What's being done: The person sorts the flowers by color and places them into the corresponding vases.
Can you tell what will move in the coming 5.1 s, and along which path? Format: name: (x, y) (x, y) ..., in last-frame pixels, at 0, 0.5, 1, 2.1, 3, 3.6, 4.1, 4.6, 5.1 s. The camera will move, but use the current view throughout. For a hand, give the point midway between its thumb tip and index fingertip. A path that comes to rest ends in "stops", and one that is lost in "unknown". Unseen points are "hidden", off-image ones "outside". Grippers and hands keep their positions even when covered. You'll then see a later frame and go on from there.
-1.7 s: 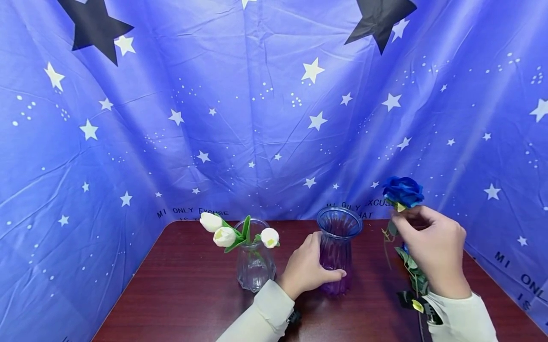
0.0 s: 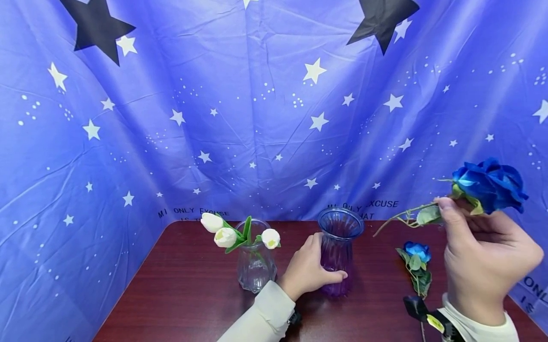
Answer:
blue rose: (471, 198) (487, 202) (477, 205) (409, 201) (374, 204) (358, 208) (351, 211) (343, 216) (336, 219)
right hand: (460, 200) (476, 199) (466, 200) (406, 202) (375, 215) (362, 220) (355, 222) stops

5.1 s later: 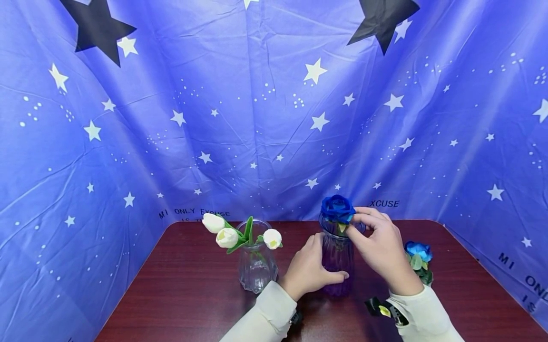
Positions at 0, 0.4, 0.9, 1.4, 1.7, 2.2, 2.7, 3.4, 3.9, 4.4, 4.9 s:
right hand: (354, 224) (356, 225) (355, 227) (354, 226) (356, 225) (362, 220) (364, 218) (373, 215) (382, 216) (387, 221) (394, 226)

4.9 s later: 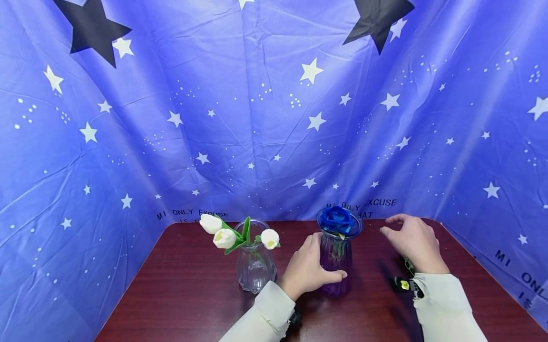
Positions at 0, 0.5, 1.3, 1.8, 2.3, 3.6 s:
blue rose: (410, 267) (410, 267) (410, 267) (410, 267) (403, 261) (402, 220)
right hand: (391, 225) (395, 232) (409, 238) (413, 246) (413, 255) (412, 203)

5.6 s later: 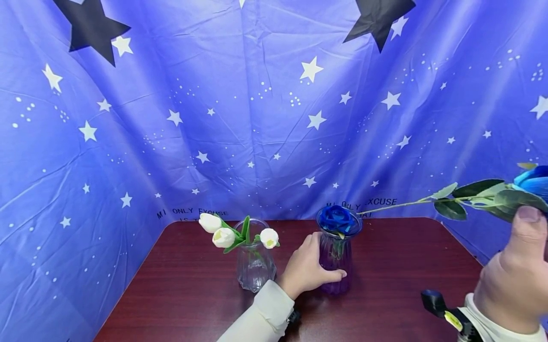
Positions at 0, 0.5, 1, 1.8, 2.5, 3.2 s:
blue rose: hidden hidden (436, 195) (391, 199) (369, 204) hidden

